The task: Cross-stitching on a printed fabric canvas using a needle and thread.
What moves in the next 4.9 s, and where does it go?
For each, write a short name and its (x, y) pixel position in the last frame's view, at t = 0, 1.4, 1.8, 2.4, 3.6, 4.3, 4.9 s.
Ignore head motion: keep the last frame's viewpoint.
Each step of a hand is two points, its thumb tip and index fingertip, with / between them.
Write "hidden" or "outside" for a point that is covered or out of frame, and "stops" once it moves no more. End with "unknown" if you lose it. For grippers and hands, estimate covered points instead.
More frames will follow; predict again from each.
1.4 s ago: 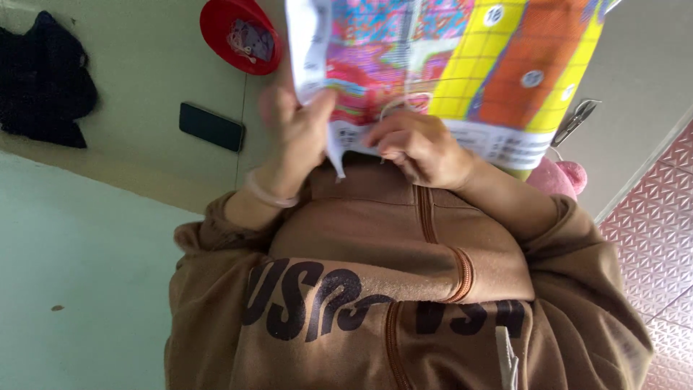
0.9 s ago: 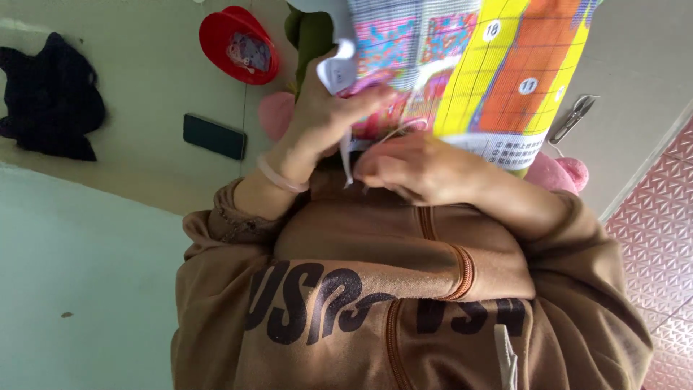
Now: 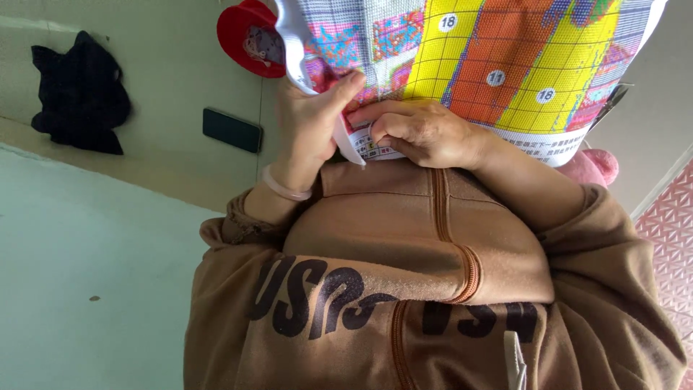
printed cross-stitch canvas: (444, 74) (446, 75) (448, 76) (450, 72) (459, 66) stops
needle with white thread: hidden hidden hidden (396, 79) (419, 84) (413, 81) (403, 85)
left hand: (364, 76)/(347, 67) (378, 79)/(364, 57) (376, 77)/(364, 50) (380, 79)/(367, 51) (394, 81)/(385, 47) stops

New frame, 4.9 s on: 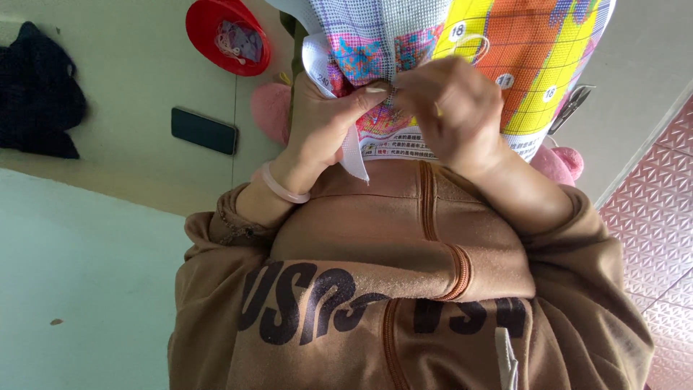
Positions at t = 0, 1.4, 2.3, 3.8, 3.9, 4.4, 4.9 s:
needle with white thread: (394, 90) (451, 321) hidden (405, 87) stops
left hand: (389, 85)/(377, 50) (390, 76)/(382, 51) (388, 81)/(378, 55) (392, 89)/(384, 58) (393, 86)/(385, 58) (394, 82)/(387, 61) (396, 84)/(389, 65)
right hand: (402, 83)/(403, 78) (536, 368)/(516, 355) (616, 26)/(601, 40) (425, 83)/(419, 81) (430, 76)/(421, 82) (426, 71)/(420, 80) (420, 74)/(419, 80)

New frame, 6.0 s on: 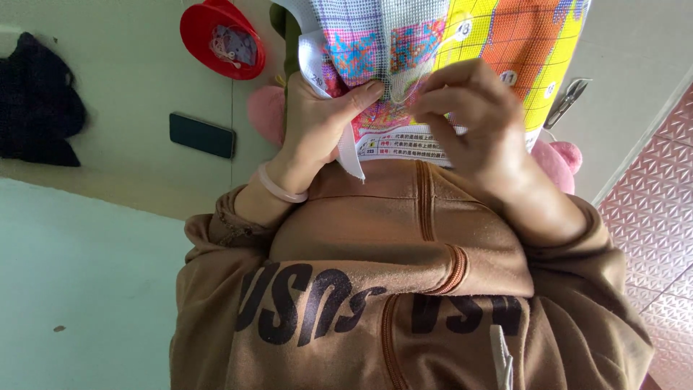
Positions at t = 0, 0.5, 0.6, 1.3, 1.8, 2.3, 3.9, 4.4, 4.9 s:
needle with white thread: (409, 106) (392, 86) (392, 85) (394, 89) (399, 91) (399, 93) hidden hidden (380, 134)
left hand: (383, 82)/(372, 57) (382, 83)/(372, 58) (382, 83)/(372, 58) (383, 85)/(375, 57) (385, 84)/(375, 59) (384, 86)/(377, 61) (367, 86)/(360, 61) (345, 183)/(358, 132) (371, 121)/(373, 98)
right hand: (428, 98)/(424, 104) (414, 84)/(403, 80) (414, 84)/(404, 79) (413, 80)/(406, 78) (412, 78)/(409, 85) (413, 79)/(409, 87) outside/(669, 113) (415, 140)/(412, 158) (389, 154)/(382, 161)

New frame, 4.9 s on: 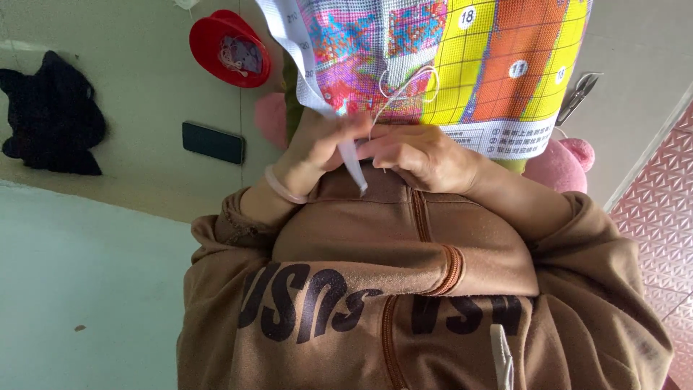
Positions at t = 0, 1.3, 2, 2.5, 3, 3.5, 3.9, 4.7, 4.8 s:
printed cross-stitch canvas: (444, 67) (440, 73) (441, 76) (432, 75) stops
needle with white thread: (371, 136) hidden (417, 59) (389, 102) (388, 94) (388, 94) (395, 94) (391, 96) (380, 98)
left hand: (364, 124)/(366, 102) (360, 93)/(353, 80) (371, 109)/(361, 101) (374, 97)/(351, 116) (374, 95)/(359, 85) (378, 95)/(367, 80) (372, 114)/(376, 95) (352, 129)/(380, 98) (370, 112)/(370, 102)
right hand: (381, 156)/(374, 163) outside/(653, 16) (439, 51)/(438, 54) (410, 100)/(396, 101) (409, 98)/(398, 93) (408, 99)/(397, 89) (413, 81)/(407, 86) (404, 85)/(405, 90) (396, 97)/(388, 91)

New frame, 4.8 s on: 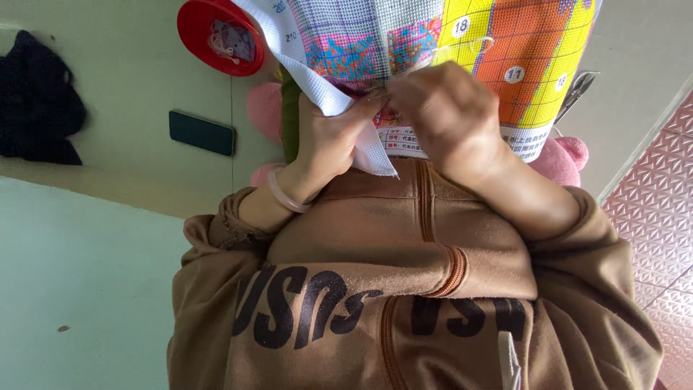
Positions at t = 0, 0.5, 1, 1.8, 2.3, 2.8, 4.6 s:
needle with white thread: (388, 91) (561, 78) (492, 82) (397, 87) (396, 86) (402, 86) hidden
left hand: (374, 105)/(374, 95) (351, 114)/(379, 90) (367, 105)/(379, 88) (359, 112)/(381, 86) (352, 122)/(381, 88) (361, 109)/(383, 88) (387, 95)/(368, 96)
right hand: (404, 91)/(396, 84) (642, 19)/(624, 33) outside (425, 89)/(408, 80) (422, 90)/(404, 83) (422, 75)/(412, 80) (689, 8)/(647, 10)

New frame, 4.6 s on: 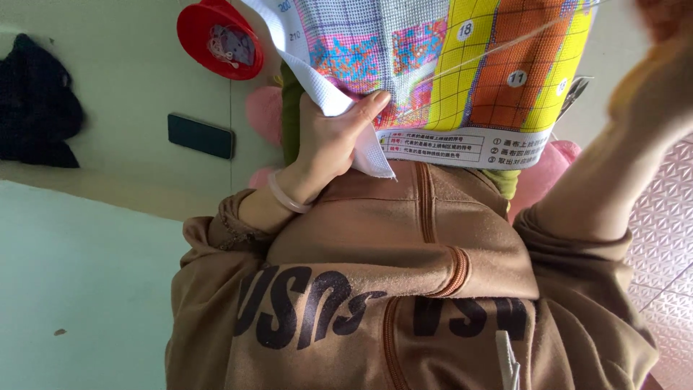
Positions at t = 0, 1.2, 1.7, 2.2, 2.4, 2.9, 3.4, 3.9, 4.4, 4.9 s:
left hand: (384, 102)/(365, 103) (385, 99)/(369, 92) (375, 115)/(382, 99) (377, 117)/(384, 100) (358, 120)/(384, 96) (356, 122)/(373, 97) (347, 128)/(384, 100) (357, 129)/(383, 100) stops
right hand: (673, 19)/(634, 20) (415, 101)/(406, 91) (423, 86)/(411, 91) (416, 86)/(410, 91) (408, 89)/(411, 93) (436, 98)/(441, 94) (640, 7)/(619, 34) (421, 107)/(409, 99) (425, 106)/(408, 96) (413, 96)/(412, 95)

